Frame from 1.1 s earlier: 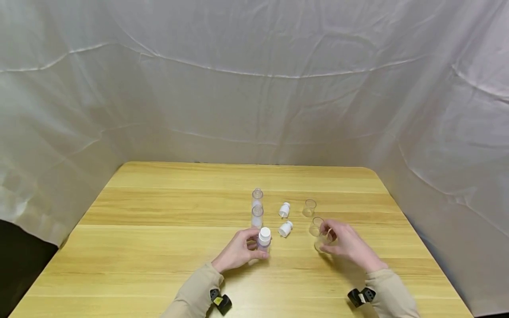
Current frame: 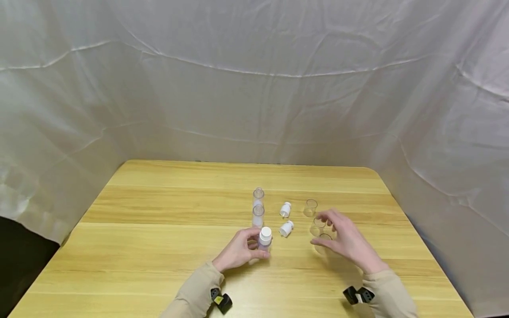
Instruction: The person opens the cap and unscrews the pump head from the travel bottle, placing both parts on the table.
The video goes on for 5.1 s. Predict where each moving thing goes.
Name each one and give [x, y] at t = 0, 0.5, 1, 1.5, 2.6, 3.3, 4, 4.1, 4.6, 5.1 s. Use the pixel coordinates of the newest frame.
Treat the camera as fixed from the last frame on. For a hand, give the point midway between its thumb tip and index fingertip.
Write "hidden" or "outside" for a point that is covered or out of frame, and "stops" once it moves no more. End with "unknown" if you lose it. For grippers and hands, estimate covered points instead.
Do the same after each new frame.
right hand: [313, 232] [261, 237] stops

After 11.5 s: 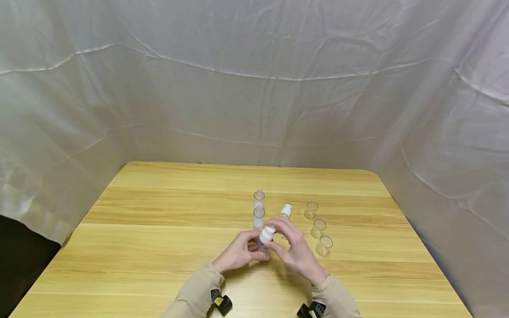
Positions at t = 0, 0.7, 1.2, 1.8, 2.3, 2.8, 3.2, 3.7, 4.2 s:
white pump head: [267, 233] [271, 230] [280, 231] [290, 240] stops
translucent travel bottle body: [264, 247] [264, 246] [265, 246] [265, 246] [265, 246] [264, 246] [264, 245] [260, 240] [258, 237]
left hand: [273, 251] [273, 249] [272, 249] [273, 249] [272, 249] [273, 249] [273, 249] [268, 242] [266, 238]
right hand: [266, 235] [271, 230] [280, 229] [287, 244] [289, 249] stops

